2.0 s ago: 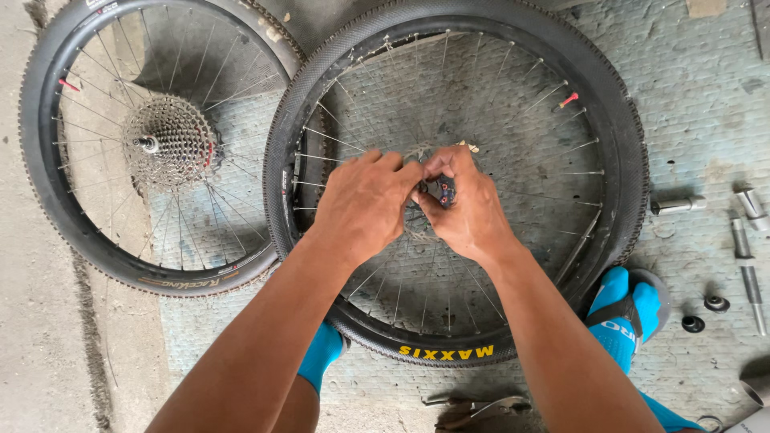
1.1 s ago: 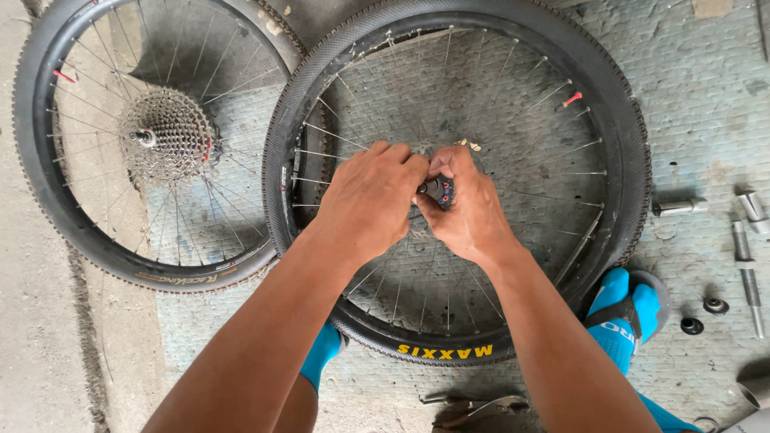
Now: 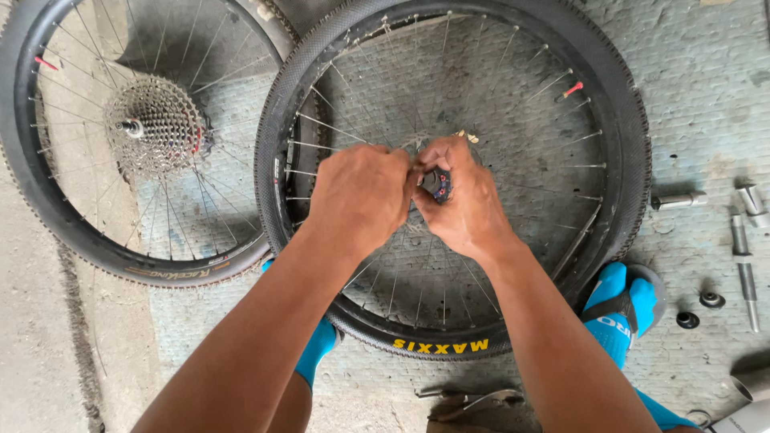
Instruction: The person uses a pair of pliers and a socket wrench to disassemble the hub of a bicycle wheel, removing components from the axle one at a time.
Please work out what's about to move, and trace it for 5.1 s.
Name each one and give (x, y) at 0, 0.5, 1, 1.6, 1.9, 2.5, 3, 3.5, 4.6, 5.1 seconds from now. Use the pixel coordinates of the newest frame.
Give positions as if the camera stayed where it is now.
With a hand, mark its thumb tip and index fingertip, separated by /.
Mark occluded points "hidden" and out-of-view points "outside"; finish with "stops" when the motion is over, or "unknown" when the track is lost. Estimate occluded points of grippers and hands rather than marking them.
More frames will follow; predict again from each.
threaded bearing puller rod: (418, 181) (418, 181) (418, 181) hidden hidden hidden hidden (410, 172) hidden (444, 156)
metal sleeve tube: hidden hidden hidden hidden hidden hidden hidden (398, 187) hidden (430, 171)
metal puller nut: hidden hidden hidden hidden hidden hidden (427, 184) (411, 172) hidden (423, 162)
left hand: (407, 181)/(391, 186) (402, 192)/(409, 169) (399, 193)/(415, 172) (410, 184)/(392, 182) (417, 191)/(392, 172) (410, 185)/(403, 175) (402, 196)/(408, 167) (420, 191)/(415, 169) (441, 165)/(438, 155) (444, 170)/(442, 161)
right hand: (415, 191)/(431, 158) (411, 192)/(432, 157) (411, 193)/(432, 157) (415, 187)/(432, 156) (413, 193)/(432, 158) (412, 194)/(430, 160) (409, 195)/(431, 161) (417, 189)/(428, 156) (408, 169)/(437, 141) (416, 183)/(418, 141)

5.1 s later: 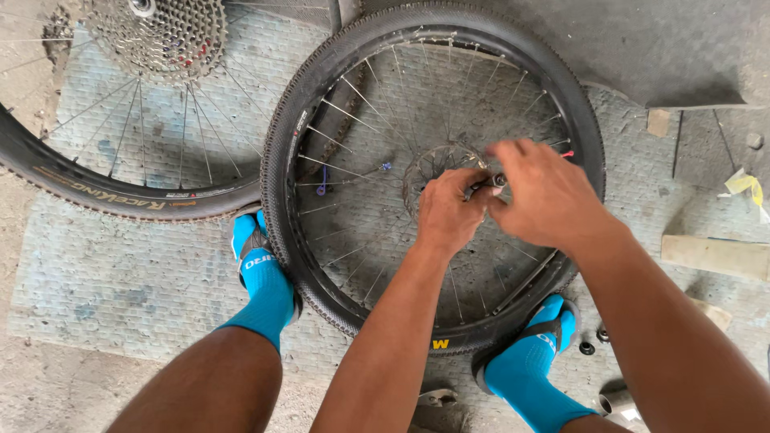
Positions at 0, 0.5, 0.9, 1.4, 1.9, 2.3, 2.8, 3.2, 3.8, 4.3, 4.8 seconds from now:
threaded bearing puller rod: (498, 180) (505, 182) hidden hidden hidden (507, 188) hidden hidden hidden (502, 196) (502, 197)
metal puller nut: (498, 180) (506, 182) (509, 185) (510, 186) (511, 187) (511, 188) (514, 191) (512, 192) (507, 194) stops
left hand: (490, 192)/(487, 184) (496, 193)/(492, 177) (496, 193)/(493, 178) (494, 190)/(496, 175) (493, 190)/(496, 181) (501, 197)/(503, 183) (498, 200)/(502, 188) stops
right hand: (487, 196)/(497, 161) (515, 196)/(500, 178) (505, 198)/(496, 184) (489, 188)/(511, 177) (504, 197)/(500, 180) (505, 199)/(508, 182) (504, 202)/(506, 187) (505, 188)/(499, 192) (508, 190)/(500, 196) (515, 199)/(501, 190) (501, 210)/(508, 190)

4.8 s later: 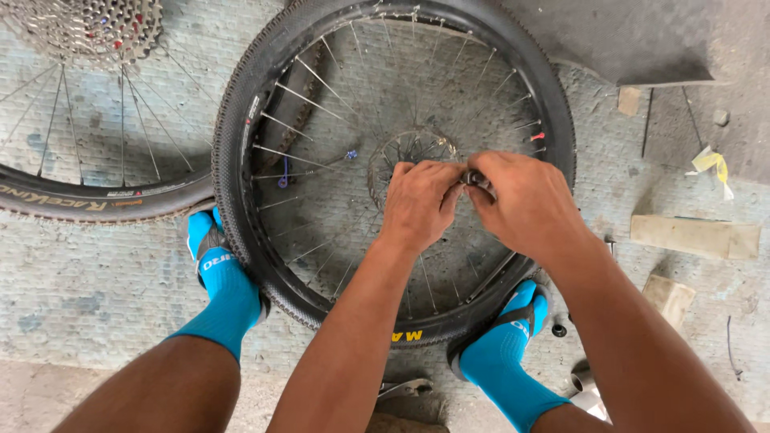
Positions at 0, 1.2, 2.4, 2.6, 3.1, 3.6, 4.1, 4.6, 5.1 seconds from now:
threaded bearing puller rod: (470, 178) (473, 175) (473, 177) (473, 178) (472, 177) (470, 177) (468, 176) (456, 178) (444, 172)
metal puller nut: (473, 178) (472, 175) (466, 176) (472, 178) (469, 177) (464, 179) (467, 177) (515, 172) (483, 187)
left hand: (463, 187)/(467, 173) (460, 185)/(464, 175) (457, 185)/(461, 175) (455, 192)/(461, 177) (457, 186)/(464, 174) (460, 192)/(460, 172) (466, 186)/(459, 175) (468, 182)/(457, 171) (424, 180)/(428, 156)
right hand: (469, 192)/(476, 171) (466, 189)/(474, 165) (476, 187)/(462, 173) (458, 192)/(458, 172) (469, 192)/(456, 170) (463, 192)/(452, 159) (469, 189)/(468, 169) (511, 185)/(507, 159) (453, 196)/(455, 166)

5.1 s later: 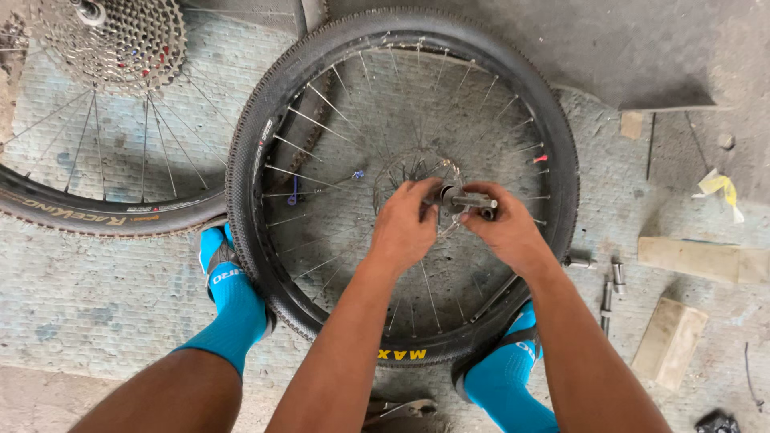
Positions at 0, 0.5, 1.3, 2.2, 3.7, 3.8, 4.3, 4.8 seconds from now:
threaded bearing puller rod: (450, 196) (453, 198) hidden (407, 180) (468, 230) (462, 226) (459, 217) (457, 209)
metal sleeve tube: (446, 196) (447, 197) (582, 256) (559, 304) (555, 312) stops
metal puller nut: (487, 210) (499, 208) hidden hidden hidden (572, 327) stops
left hand: (431, 204)/(435, 181) (448, 211)/(444, 181) (626, 266)/(601, 241) (434, 143)/(422, 186) (492, 196)/(472, 223) (486, 189)/(469, 216) (475, 209)/(468, 168) (467, 207)/(460, 193)
right hand: (459, 219)/(461, 190) (468, 220)/(481, 187) (590, 294)/(574, 268) (556, 317)/(571, 310) (537, 254)/(537, 245) (511, 228)/(511, 217) (348, 133)/(377, 77) (378, 131)/(406, 89)

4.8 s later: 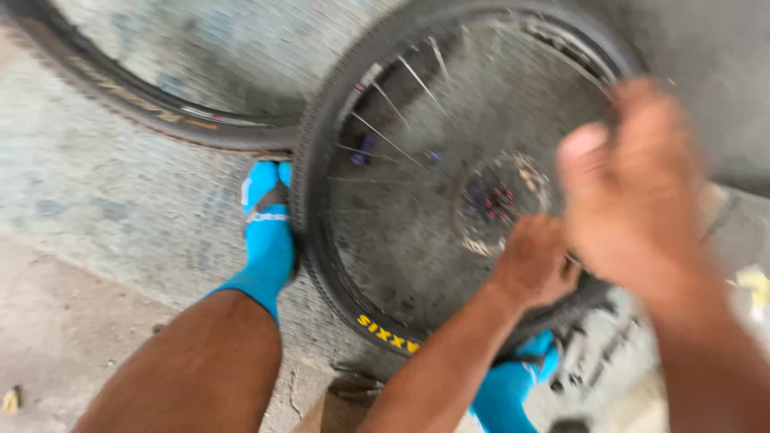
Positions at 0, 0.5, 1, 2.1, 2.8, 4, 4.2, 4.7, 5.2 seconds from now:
threaded bearing puller rod: (576, 262) (572, 252) hidden hidden (522, 214) (567, 328) (577, 307) (592, 348) (554, 311)
left hand: (577, 261)/(574, 246) (590, 236)/(569, 251) (583, 228)/(562, 244) (604, 213)/(582, 218) (530, 167)/(502, 188) (554, 259)/(559, 301) (592, 268)/(575, 297) (600, 393)/(578, 350) (536, 342)/(542, 302)
right hand: (572, 169)/(608, 137) outside/(692, 245) (667, 217)/(607, 210) (559, 183)/(526, 187) (560, 266)/(554, 234) (605, 397)/(619, 367) (639, 409)/(639, 399) outside (566, 427)/(564, 424)

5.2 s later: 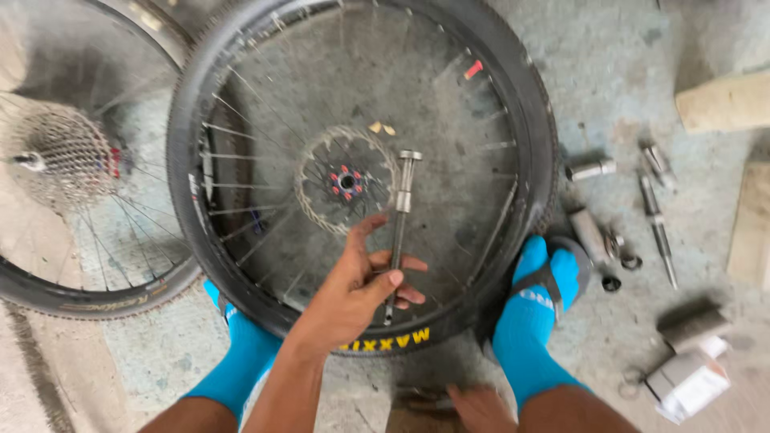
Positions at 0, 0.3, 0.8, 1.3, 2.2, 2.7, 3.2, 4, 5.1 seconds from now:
threaded bearing puller rod: (399, 235) (409, 203) (447, 202) (480, 213) (490, 235) (489, 264) (475, 251) (505, 241) (501, 267)
metal pliers: (421, 395) (498, 354) (641, 279) (531, 256) (535, 271) (527, 300) (506, 288) (527, 281) (528, 297)
left hand: (392, 276)/(387, 235) (396, 250)/(416, 235) (422, 234)/(447, 251) (448, 242)/(462, 266) (464, 265)/(462, 289) (476, 288)/(470, 327) (461, 277)/(450, 288) (485, 248)/(465, 263) (493, 291)/(488, 273)
right hand: (621, 296)/(627, 291) (633, 294)/(638, 290) (618, 282)/(593, 270) (519, 257)/(518, 241) (520, 280)/(521, 259) (509, 293)/(507, 278) (502, 288)/(514, 284) (528, 282)/(548, 286) (527, 301)/(541, 299)

